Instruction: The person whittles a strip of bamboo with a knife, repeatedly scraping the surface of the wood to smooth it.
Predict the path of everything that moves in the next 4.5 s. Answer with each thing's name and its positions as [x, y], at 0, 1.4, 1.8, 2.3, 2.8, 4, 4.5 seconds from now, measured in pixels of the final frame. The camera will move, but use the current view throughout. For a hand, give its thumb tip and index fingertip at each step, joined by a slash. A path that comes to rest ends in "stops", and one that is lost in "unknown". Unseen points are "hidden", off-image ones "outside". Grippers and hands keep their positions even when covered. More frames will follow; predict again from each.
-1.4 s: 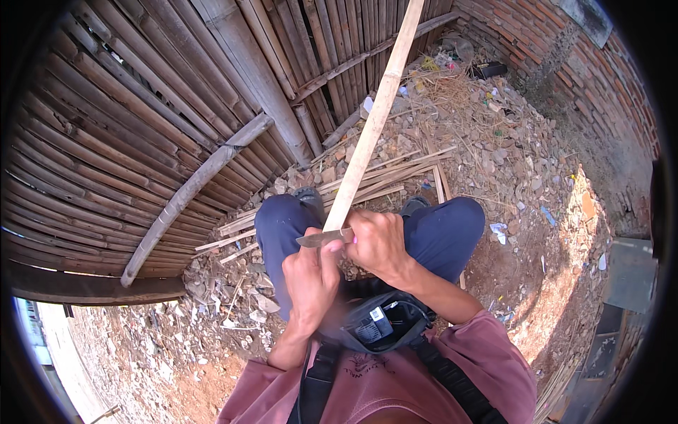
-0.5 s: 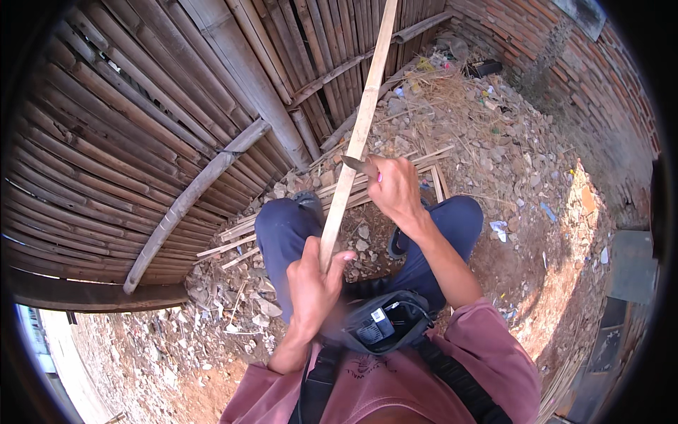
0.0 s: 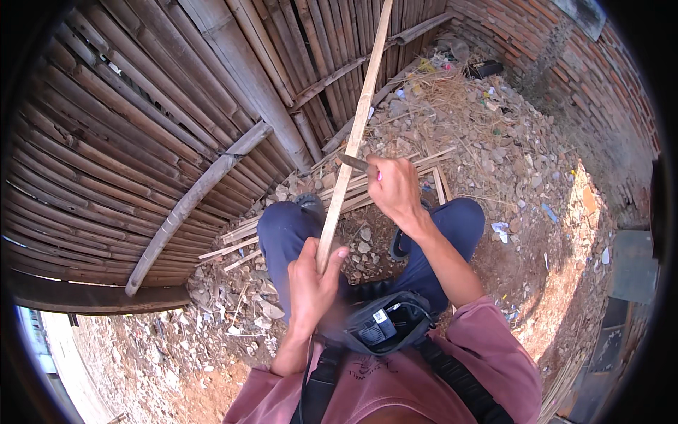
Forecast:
long pale bamboo strip: [354, 140] [343, 140] [353, 139] [375, 147] [362, 143] [369, 151] [356, 170]
pink-handled knife: [367, 167] [344, 179] [351, 169] [411, 119] [356, 194] [402, 135] [377, 156]
left hand: [345, 248]/[329, 256] [327, 252]/[318, 257] [326, 257]/[318, 260] [335, 271]/[321, 277] [342, 264]/[325, 272] [319, 284]/[300, 286] [336, 255]/[299, 217]
right hand: [372, 174]/[367, 172] [355, 183]/[352, 181] [363, 172]/[361, 173] [407, 118]/[405, 124] [365, 196]/[362, 194] [384, 138]/[369, 135] [359, 170]/[345, 167]

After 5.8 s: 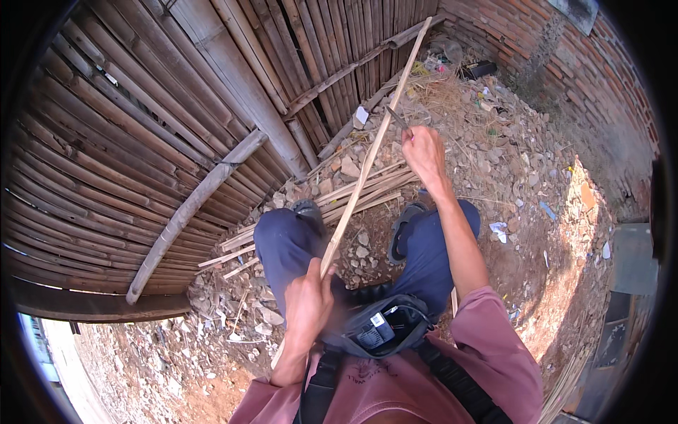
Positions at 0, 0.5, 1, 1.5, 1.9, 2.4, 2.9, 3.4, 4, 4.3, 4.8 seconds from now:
long pale bamboo strip: [367, 167] [364, 163] [354, 166] [349, 168] [369, 177] [333, 153] [360, 159] [367, 159] [363, 157] [372, 156] [370, 161]
pink-handled knife: [403, 124] [351, 219] [346, 216] [363, 171] [388, 166] [385, 190] [350, 228] [341, 242] [354, 222] [363, 207] [362, 204]
left hand: [329, 264]/[321, 273] [336, 251]/[326, 260] [330, 251]/[319, 260] [321, 262]/[308, 272] [324, 278]/[315, 284] [304, 255]/[305, 274] [318, 257]/[322, 279] [324, 261]/[329, 280] [320, 269]/[318, 285] [323, 275]/[318, 288] [319, 282]/[316, 294]
right hand: [404, 139]/[403, 140] [361, 217]/[360, 218] [353, 214]/[354, 215] [366, 175]/[360, 172] [386, 167]/[389, 171] [384, 191]/[393, 170] [352, 238]/[359, 222] [344, 254]/[355, 245] [354, 233]/[366, 228] [363, 217]/[377, 213] [365, 206]/[379, 206]

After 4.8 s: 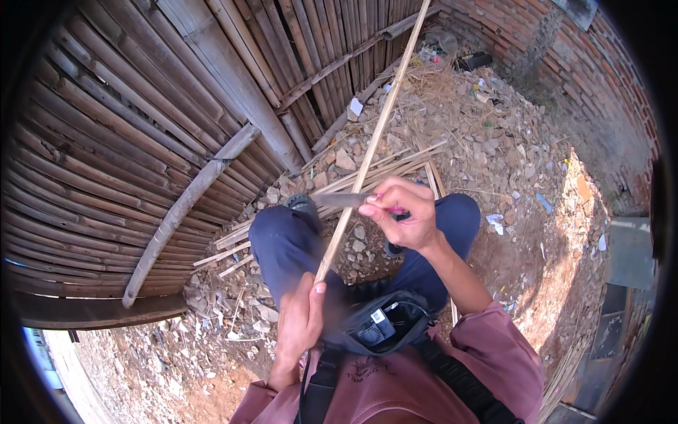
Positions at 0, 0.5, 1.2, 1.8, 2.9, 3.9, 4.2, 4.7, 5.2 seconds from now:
long pale bamboo strip: [370, 155] [370, 152] [376, 166] [350, 154] [369, 156] [373, 157] [375, 156] [363, 156] [364, 159]
pink-handled knife: [362, 200] [380, 197] [368, 190] [345, 231] [343, 247] [344, 248] [346, 249] [341, 242] [343, 241]
left hand: [319, 282]/[316, 294] [321, 280]/[313, 290] [332, 242]/[328, 234] [343, 246]/[320, 218] [340, 251]/[336, 239] [322, 251]/[327, 229] [324, 249]/[327, 231] [321, 246]/[337, 251] [316, 242]/[328, 240]
right hand: [366, 202]/[381, 202] [367, 204]/[373, 189] [347, 214]/[342, 192] [349, 242]/[357, 228] [349, 259]/[351, 250] [347, 259]/[353, 252] [348, 258]/[354, 250] [346, 250]/[353, 245] [348, 249]/[354, 244]

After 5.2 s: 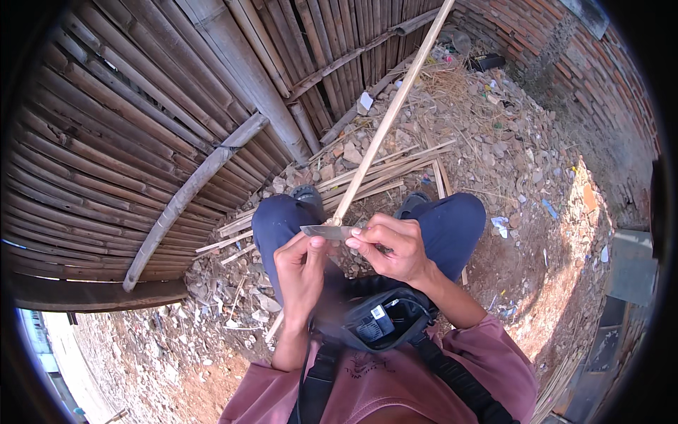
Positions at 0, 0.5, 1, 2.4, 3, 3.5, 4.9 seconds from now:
long pale bamboo strip: [372, 152] [380, 152] [359, 153] [372, 160] [358, 156] [351, 156] [358, 160]
pink-handled knife: [346, 233] [349, 235] [346, 232] [358, 227] stops
left hand: [319, 232]/[332, 231] [323, 233]/[327, 241] [318, 232]/[325, 251] [331, 230]/[340, 225] [328, 230]/[340, 223] [327, 230]/[339, 225] [335, 230]/[332, 227]
right hand: [351, 242]/[358, 237] [350, 244]/[358, 240] [351, 241]/[357, 237] [355, 233]/[368, 230] [356, 241]/[377, 236] [355, 238]/[372, 233] [356, 238]/[369, 234]

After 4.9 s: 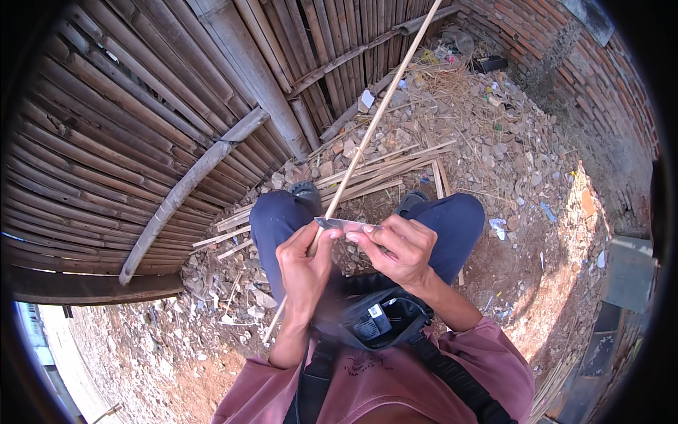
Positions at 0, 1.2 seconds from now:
pink-handled knife: [360, 228] [375, 204]
right hand: [355, 236]/[368, 232] [369, 208]/[384, 209]

